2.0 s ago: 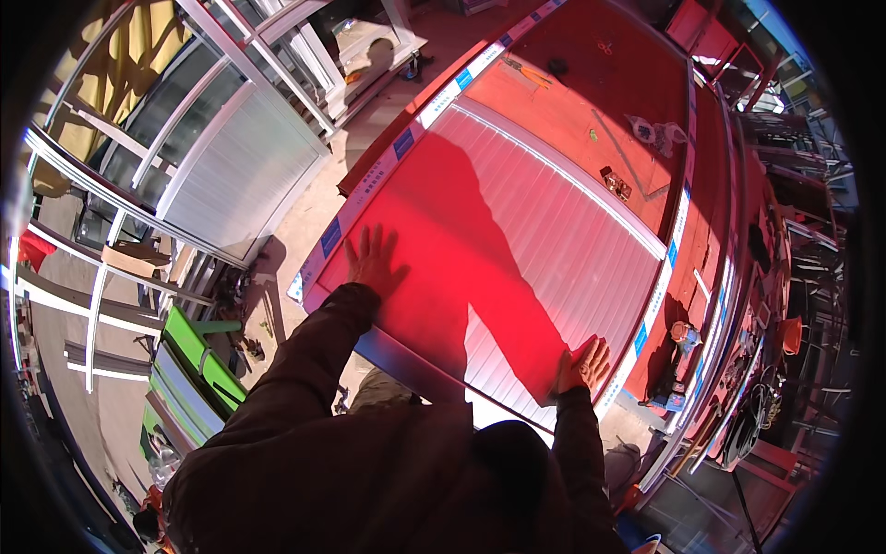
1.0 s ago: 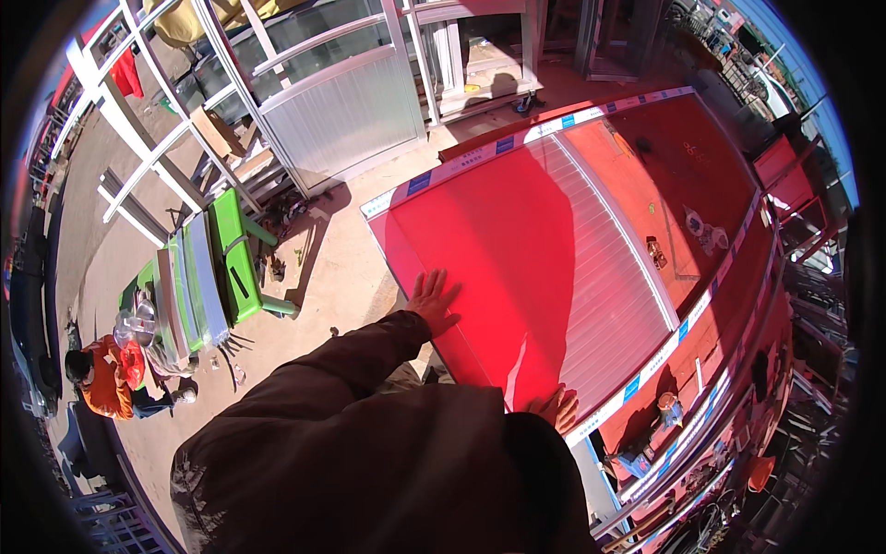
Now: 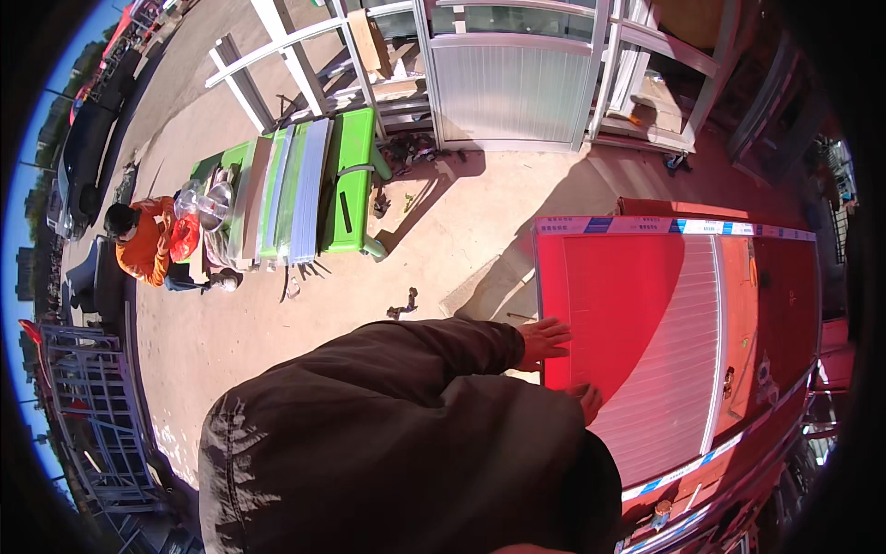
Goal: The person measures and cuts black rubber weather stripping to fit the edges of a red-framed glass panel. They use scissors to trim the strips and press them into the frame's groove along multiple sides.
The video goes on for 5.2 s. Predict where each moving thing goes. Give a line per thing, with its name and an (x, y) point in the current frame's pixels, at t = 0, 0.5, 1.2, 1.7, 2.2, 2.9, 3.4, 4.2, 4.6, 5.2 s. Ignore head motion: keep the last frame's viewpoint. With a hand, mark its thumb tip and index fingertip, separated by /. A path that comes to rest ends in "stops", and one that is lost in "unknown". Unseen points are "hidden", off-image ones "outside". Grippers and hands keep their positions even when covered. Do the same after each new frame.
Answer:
long black rubber seal strip: hidden hidden hidden hidden hidden hidden hidden (318, 189) (314, 185) (310, 171)
stack of pale lavender panel slats: (310, 191) (310, 191) (310, 191) (310, 191) (310, 191) (309, 175) (293, 176) (279, 189) stops
left hand: (536, 367)/(567, 350) (390, 312)/(384, 298) (333, 252)/(332, 242) (418, 253)/(417, 249) (428, 293)/(429, 288) (325, 239)/(304, 218) (298, 235)/(287, 232) (321, 224)/(317, 225) (325, 225)/(316, 227) (312, 198)/(317, 195)
right hand: (566, 390)/(595, 384) (555, 312)/(587, 292) (542, 311)/(583, 297) (527, 328)/(562, 318) (533, 363)/(570, 356) (574, 402)/(611, 395) (602, 383)/(630, 381) (598, 384)/(631, 386) (586, 398)/(623, 391) (575, 395)/(613, 391)

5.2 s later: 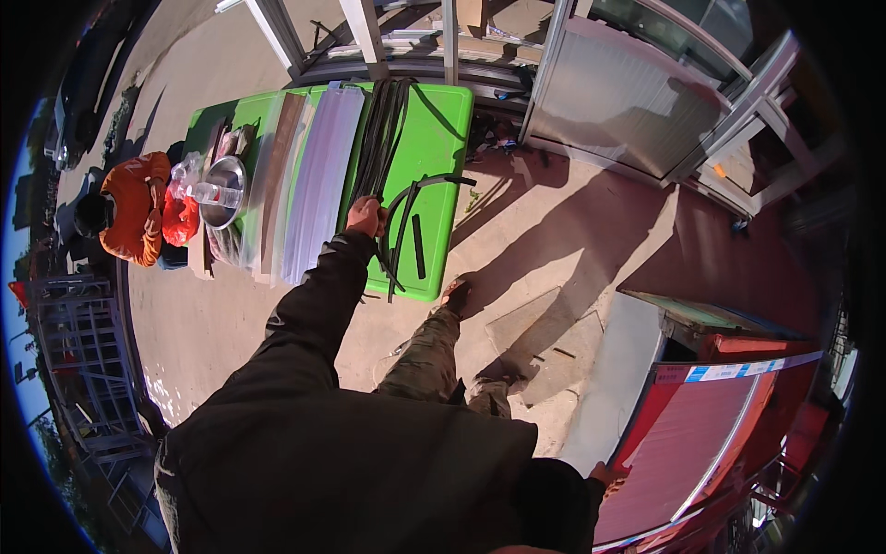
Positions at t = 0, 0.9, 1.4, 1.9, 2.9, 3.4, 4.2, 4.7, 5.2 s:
long black rubber seal strip: (374, 159) (610, 435) (641, 512) (646, 414) (622, 427) (626, 427) (601, 479) (606, 471) (608, 472)
left hand: (374, 202)/(380, 197) (617, 383)/(612, 389) (666, 378)/(673, 359) (654, 368)/(656, 338) (655, 369)/(653, 343) (661, 377)/(659, 349) (639, 398)/(643, 396) (618, 451)/(618, 456) (582, 474)/(605, 481)
right hand: (601, 469)/(631, 474) (620, 473)/(620, 448) (666, 518)/(667, 507) (648, 413)/(651, 403) (626, 377)/(658, 375) (631, 379)/(657, 375) (576, 521)/(569, 521) (587, 505)/(593, 501) (577, 494)/(599, 493)

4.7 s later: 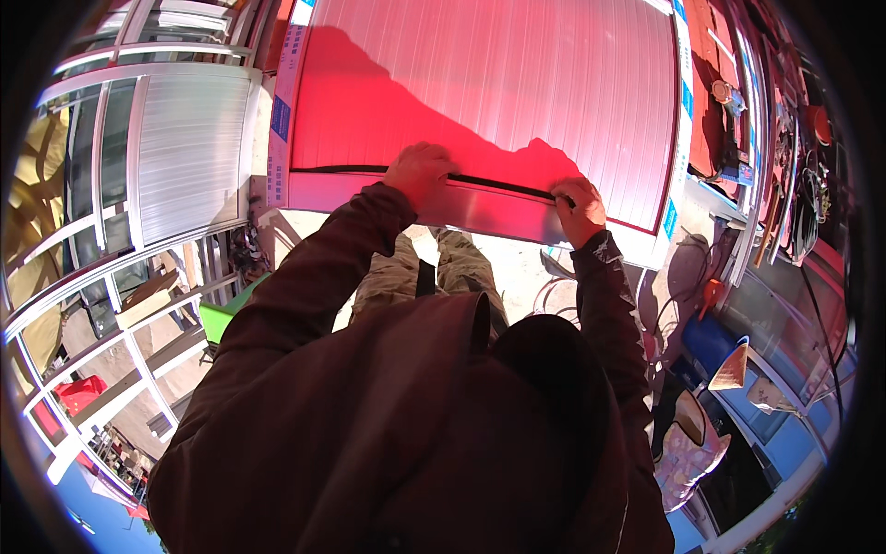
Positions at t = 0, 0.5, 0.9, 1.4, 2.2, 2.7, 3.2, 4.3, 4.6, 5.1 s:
long black rubber seal strip: (485, 183) (477, 185) (465, 181) (447, 173) (525, 189) (559, 209) (524, 215) (531, 215) (533, 207) (505, 190)
black-handled scissors: hidden hidden hidden hidden hidden hidden hidden (711, 91) (728, 115) (667, 161)
left hand: (442, 174)/(454, 171) (480, 225)/(498, 187) (486, 212)/(500, 186) (444, 199)/(454, 172) (518, 210)/(520, 181) (560, 220)/(563, 205) (568, 228)/(569, 211) (580, 226)/(579, 212) (584, 221)/(583, 210) (653, 154)/(651, 150)
right hand: (563, 198)/(555, 190) (514, 233)/(524, 194) (500, 214)/(511, 185) (454, 212)/(460, 180) (556, 225)/(561, 227) (641, 231)/(648, 234) (708, 122)/(717, 130) (707, 84)/(713, 87) (741, 112)/(743, 113) (692, 186)/(685, 187)

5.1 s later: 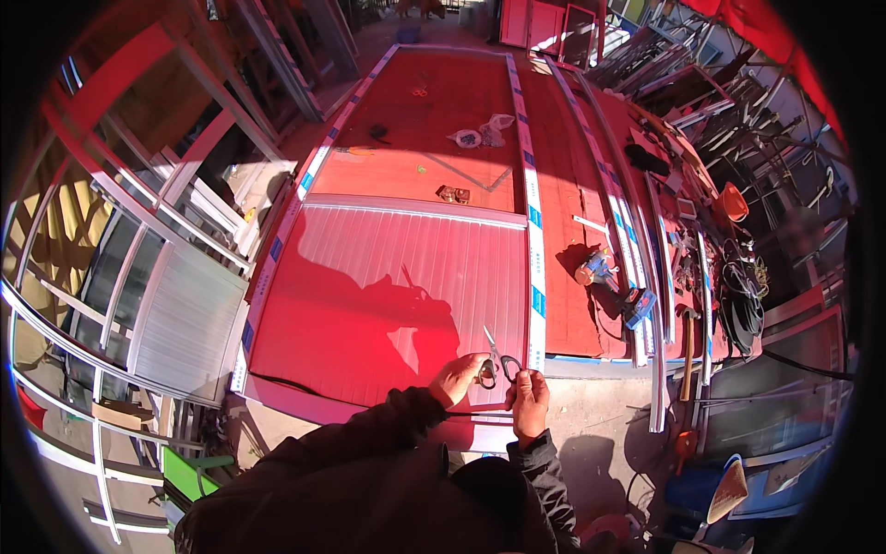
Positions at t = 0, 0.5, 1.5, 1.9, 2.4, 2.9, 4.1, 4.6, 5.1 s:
long black rubber seal strip: (381, 409) (381, 409) (397, 415) (394, 414) (290, 384) (296, 385) (390, 414) stops
short black rubber strip offcut: hidden hidden hidden hidden hidden (573, 395) (507, 302) stops
black-handled scissors: (497, 361) (471, 461) (519, 436) (522, 434) (518, 445) (525, 435) (558, 310) stops
left hand: (477, 360)/(489, 358) (471, 454)/(478, 462) (508, 419)/(505, 420) (508, 417)/(506, 418) (526, 423)/(517, 410) (549, 402)/(543, 396) (491, 415)/(496, 404) (502, 415)/(506, 412) (504, 424)/(507, 423)
right hand: (525, 372)/(521, 376) (461, 468)/(452, 466) (515, 441)/(501, 451) (518, 438)/(508, 453) (510, 445)/(498, 456) (510, 441)/(505, 445) (514, 388)/(523, 379) (513, 387)/(514, 385) (509, 395)/(511, 394)

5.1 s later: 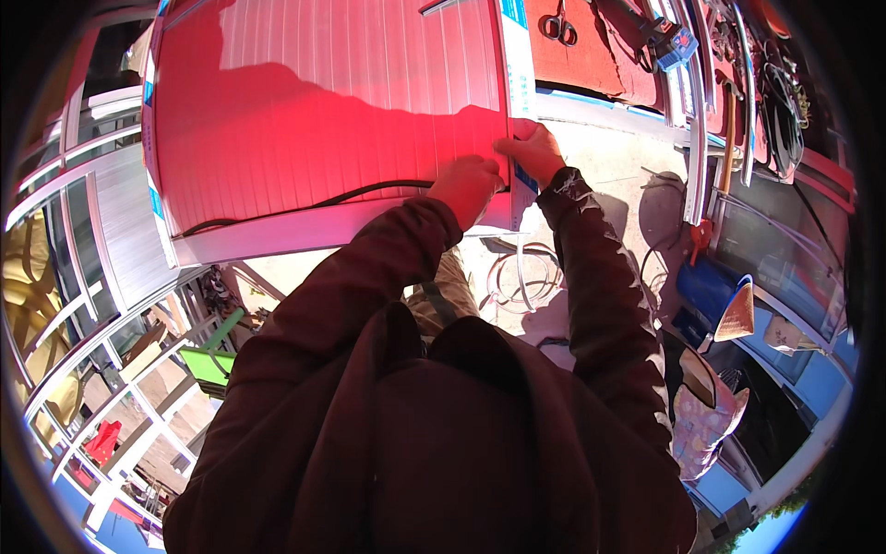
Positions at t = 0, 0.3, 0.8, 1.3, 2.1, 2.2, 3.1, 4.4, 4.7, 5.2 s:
long black rubber seal strip: (349, 194) (349, 193) (337, 195) (338, 189) (330, 189) (316, 191) (310, 165) (328, 178) (314, 183) (324, 185)
left hand: (494, 189)/(498, 187) (490, 223)/(502, 188) (482, 214)/(488, 184) (415, 199)/(420, 186) (419, 212)/(418, 181) (394, 211)/(388, 176) (399, 176)/(391, 174) (362, 209)/(351, 186) (351, 204)/(341, 187) (355, 206)/(347, 188)
right hand: (497, 144)/(502, 143) (496, 141)/(495, 136) (517, 128)/(537, 102) (453, 214)/(454, 183) (445, 219)/(454, 179) (442, 214)/(454, 175) (423, 202)/(415, 160) (453, 194)/(453, 173) (464, 193)/(464, 171) (471, 196)/(474, 172)

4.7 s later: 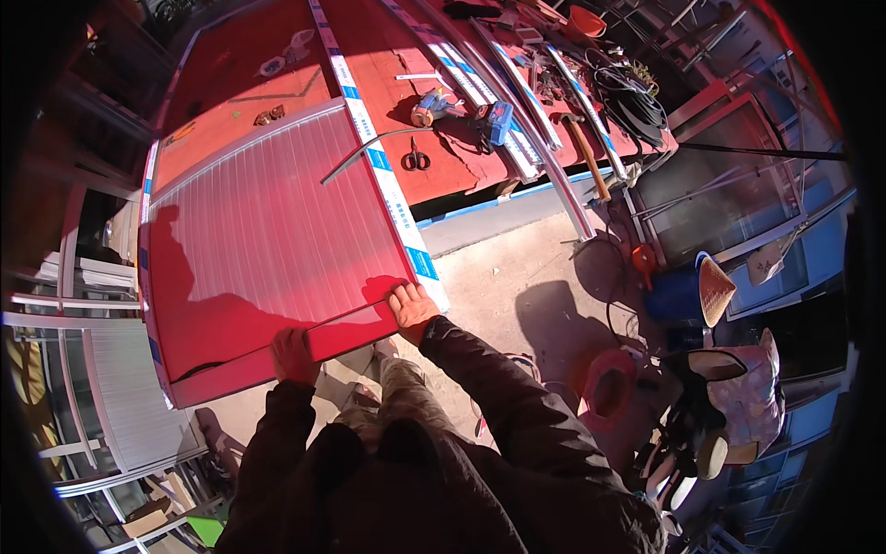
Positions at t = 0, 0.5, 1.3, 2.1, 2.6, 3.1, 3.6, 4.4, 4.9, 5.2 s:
aluminium door frame with ribbed panel: (263, 201) (263, 201) (233, 205) (201, 150) (251, 217) (287, 291) (245, 306) (269, 261) hidden hidden
left hand: (313, 345)/(302, 331) (317, 346)/(307, 330) (151, 370)/(157, 348) (61, 319)/(74, 288) (251, 376)/(256, 369) (233, 382)/(243, 381) (185, 372)/(197, 369) (286, 399)/(297, 396) (359, 490)/(353, 486) (351, 498)/(346, 495)
right hand: (396, 312)/(390, 295) (402, 312)/(398, 293) (527, 188)/(494, 189) (551, 71)/(492, 77) (442, 283)/(444, 300) (427, 287)/(429, 297) (464, 232)/(456, 224) (396, 323)/(396, 320) (338, 364)/(341, 360) (320, 354)/(319, 342)

